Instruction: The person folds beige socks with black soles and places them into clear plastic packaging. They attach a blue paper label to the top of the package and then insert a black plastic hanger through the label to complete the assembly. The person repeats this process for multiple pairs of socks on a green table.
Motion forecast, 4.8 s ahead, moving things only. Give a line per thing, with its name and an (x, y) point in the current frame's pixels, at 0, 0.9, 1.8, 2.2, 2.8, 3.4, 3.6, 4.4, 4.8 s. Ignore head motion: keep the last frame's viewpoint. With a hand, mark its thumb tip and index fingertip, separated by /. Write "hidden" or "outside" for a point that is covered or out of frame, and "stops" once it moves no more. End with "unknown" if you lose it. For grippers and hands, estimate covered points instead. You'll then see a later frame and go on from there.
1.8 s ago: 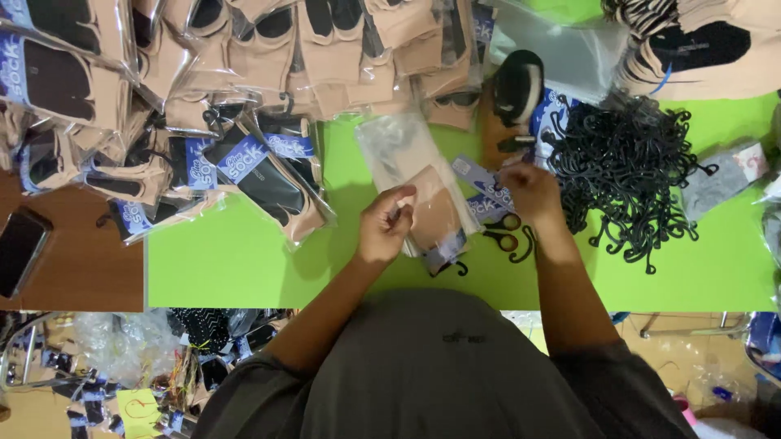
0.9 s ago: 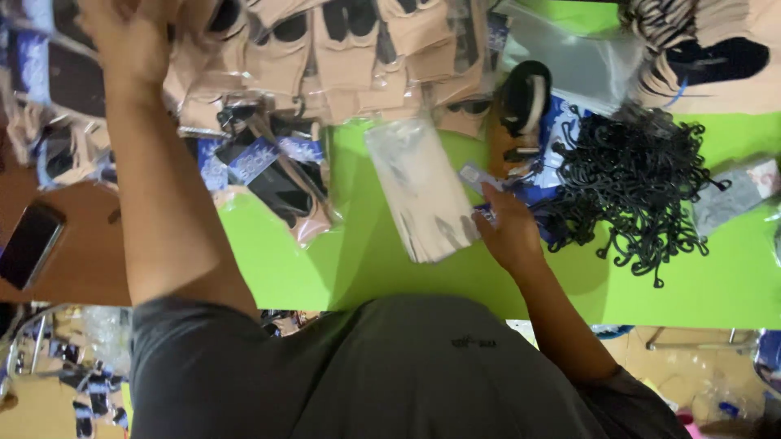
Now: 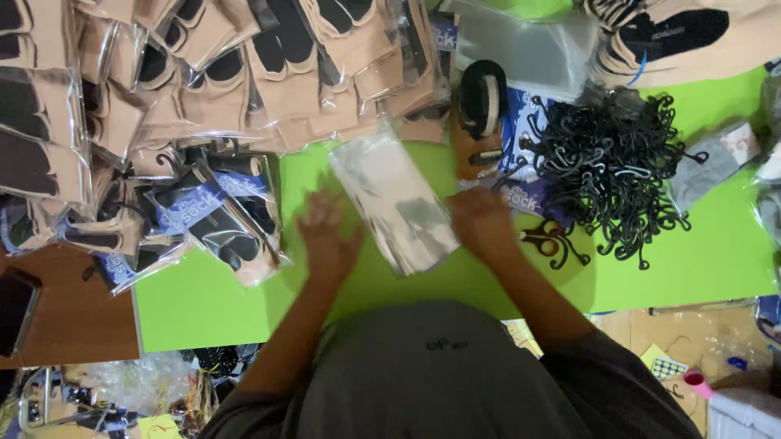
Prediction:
bundle of beige socks with black soles: hidden (698, 10) (370, 212) (374, 209) (384, 212) (400, 218) (412, 217) (421, 213) (420, 212)
scissors with black and red handles: (535, 237) (535, 237) (529, 239) (465, 325) (464, 250) (533, 220) (507, 193) (434, 184) (426, 196)
stack of clear plastic bags: (393, 201) (392, 205) (371, 187) stops
left hand: (360, 224)/(339, 193) (379, 198)/(374, 177) (351, 222)/(347, 168) (329, 209)/(324, 190) (372, 251)/(336, 174) (397, 221)/(362, 176) (411, 231)/(385, 167) (415, 153)/(412, 146) (414, 154)/(405, 149)
right hand: (460, 214)/(460, 210) (673, 75)/(716, 41) (528, 251)/(524, 247) (488, 337)/(468, 334) (453, 243)/(465, 231) (533, 226)/(536, 206) (471, 182)/(484, 174) (428, 175)/(426, 184) (429, 205)/(440, 218)

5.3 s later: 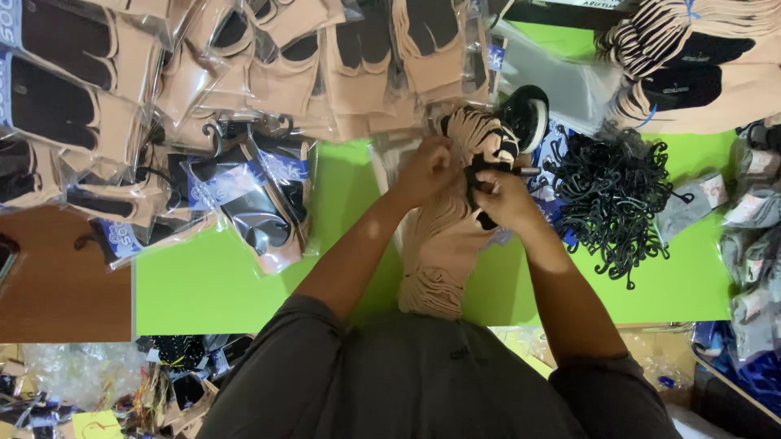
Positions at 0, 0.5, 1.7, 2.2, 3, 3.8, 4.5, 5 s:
bundle of beige socks with black soles: (451, 213) (455, 205) (456, 208) (449, 214) (429, 227) (424, 230) (436, 218) (436, 229)
scissors with black and red handles: (473, 180) (446, 272) (436, 318) (525, 303) (581, 294) stops
left hand: (453, 164)/(445, 161) (403, 280)/(406, 269) (419, 293)/(413, 284) (397, 252)/(398, 236) (427, 289)/(434, 238) (416, 265)/(394, 218) (431, 253)/(414, 221) (433, 250)/(416, 206)
right hand: (471, 194)/(473, 178) (454, 298)/(444, 266) (438, 321)/(445, 335) (502, 308)/(515, 301) (446, 168)/(453, 143) (478, 171)/(481, 164) (420, 312)/(420, 300) (545, 374)/(550, 362)

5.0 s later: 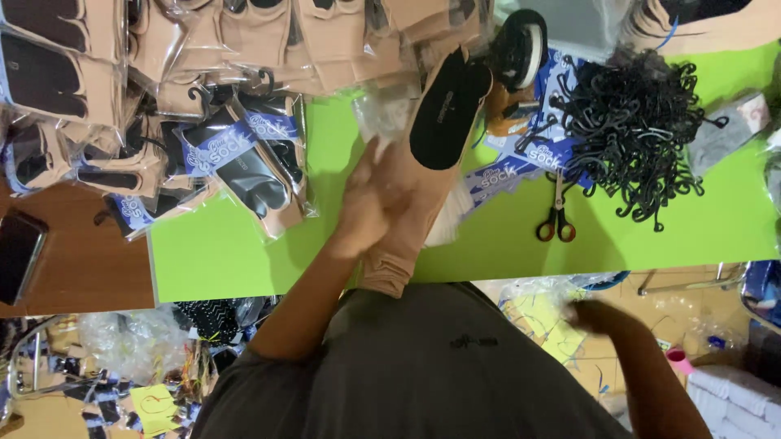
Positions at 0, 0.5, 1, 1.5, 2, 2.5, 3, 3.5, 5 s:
pair of beige socks with black soles: hidden hidden hidden (428, 154) (432, 152) (436, 146) (432, 150) (431, 150) (419, 179)
left hand: (422, 196)/(401, 152) (442, 218)/(443, 167) (452, 208)/(454, 152) (423, 274)/(433, 211) (426, 266)/(435, 213) (427, 265)/(436, 211) (427, 265)/(436, 210) (403, 221)/(423, 194) (450, 159)/(462, 132)
right hand: (562, 324)/(569, 313) (492, 180)/(484, 175) (543, 212)/(537, 199) (457, 65)/(454, 43) (443, 85)/(448, 59) (451, 39)/(478, 43) (473, 85)/(480, 82) (475, 69)/(467, 61) (399, 244)/(391, 230)

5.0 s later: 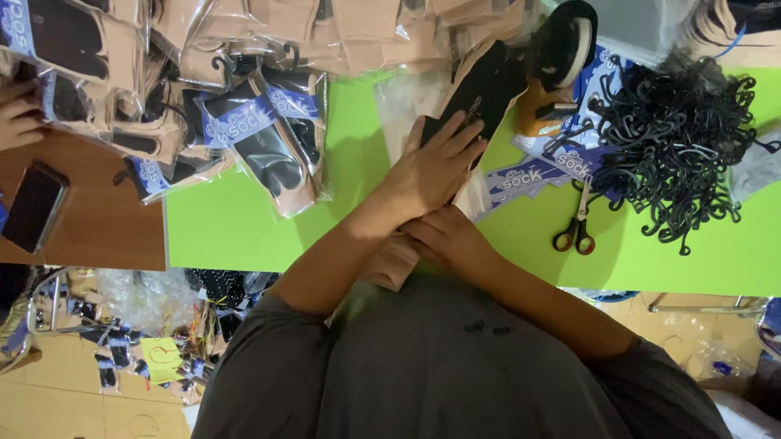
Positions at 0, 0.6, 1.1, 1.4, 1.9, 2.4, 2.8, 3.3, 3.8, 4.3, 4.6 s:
pair of beige socks with black soles: (433, 177) (424, 188) (423, 193) (428, 193) (432, 199) (430, 190) (437, 171) (439, 159) (440, 176) (438, 177) (447, 139)
black plastic hanger: hidden hidden hidden hidden (466, 136) (469, 116) (468, 95) (465, 87) (464, 92) (464, 93) (458, 124)
blue paper sock label: hidden hidden hidden hidden hidden (541, 171) (542, 168) (463, 199) (448, 142) (449, 141) (452, 122)
left hand: (468, 160)/(484, 134) (425, 141)/(406, 120) (433, 137)/(417, 126) (448, 138)/(430, 130) (474, 166)/(460, 149) (438, 141)/(434, 124) (424, 126)/(422, 105) (462, 208)/(461, 173) (418, 143)/(415, 132) (431, 140)/(423, 129) (430, 124)/(423, 102)
right hand: (404, 241)/(398, 226) (578, 142)/(574, 126) (510, 210)/(512, 211) (465, 292)/(462, 290) (468, 147)/(474, 143) (536, 147)/(536, 133) (546, 169)/(553, 148) (482, 214)/(479, 196) (475, 150)/(477, 137) (460, 144)/(482, 113) (475, 132)/(494, 91)

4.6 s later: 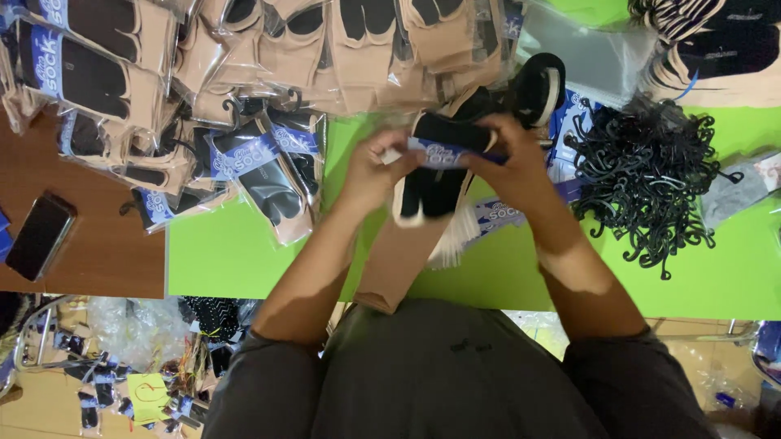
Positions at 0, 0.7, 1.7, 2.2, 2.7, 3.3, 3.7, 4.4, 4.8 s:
pair of beige socks with black soles: (437, 168) (436, 164) (430, 163) (431, 164) (433, 163) (441, 174) (342, 203) (332, 220) (336, 211)
pair of beige socks with black soles: hidden hidden hidden hidden hidden hidden (439, 185) (442, 183) (457, 167)
black plastic hanger: (447, 157) (432, 238) (428, 237) (428, 239) (431, 236) (402, 174) (366, 126) (351, 153) (354, 150)
blue paper sock label: (442, 154) (434, 200) (432, 199) (433, 199) (438, 198) (382, 185) (346, 176) (343, 182) (342, 186)
bagged pair of beige socks: (266, 182) (266, 182) (266, 182) (266, 182) (266, 182) (266, 182) (241, 183) (256, 209) (256, 209)
left hand: (421, 155)/(415, 137) (419, 214)/(426, 195) (429, 213)/(435, 189) (430, 211)/(437, 186) (433, 207)/(438, 185) (342, 146)/(389, 144) (306, 193)/(306, 160) (365, 188)/(368, 168) (438, 160)/(435, 167)
right hand: (462, 163)/(478, 127) (465, 195)/(445, 190) (543, 135)/(542, 135) (547, 138)/(545, 136) (461, 200)/(455, 157) (460, 180)/(448, 165) (366, 164)/(395, 146) (491, 122)/(488, 110) (520, 96)/(529, 62)

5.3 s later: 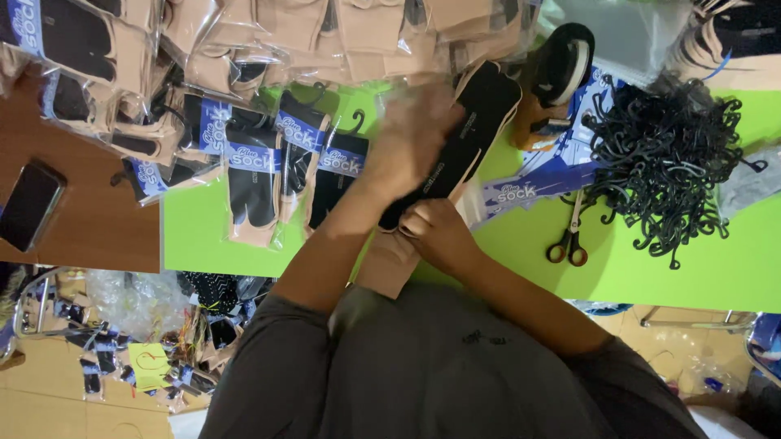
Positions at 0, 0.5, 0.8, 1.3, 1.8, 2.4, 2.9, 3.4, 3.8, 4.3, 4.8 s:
pair of beige socks with black soles: (421, 189) (421, 208) (418, 202) (421, 200) (433, 208) (426, 193) (432, 194) (429, 191) (442, 185) (434, 191) (459, 145)
black plastic hanger: hidden hidden hidden (658, 161) (465, 140) (470, 131) (468, 119) (465, 117) (471, 119) (470, 119) hidden
blue paper sock label: hidden hidden hidden (524, 192) (517, 192) (509, 193) (524, 192) (547, 179) (456, 205) (451, 158) (474, 131)
left hand: (445, 151)/(454, 126) (443, 173)/(439, 135) (405, 198)/(395, 186) (429, 159)/(415, 143) (470, 176)/(457, 162) (417, 178)/(412, 163) (413, 172)/(401, 145) (415, 189)/(404, 157) (440, 209)/(440, 170) (430, 154)/(418, 149) (436, 137)/(439, 116)
right hand: (395, 232)/(398, 223) (487, 241)/(468, 241) (598, 203)/(612, 181) (631, 159)/(627, 154) (464, 155)/(470, 148) (511, 199)/(515, 179) (546, 173)/(546, 169) (545, 182)/(539, 179) (487, 208)/(481, 195) (462, 170)/(477, 156) (482, 145)/(483, 126)

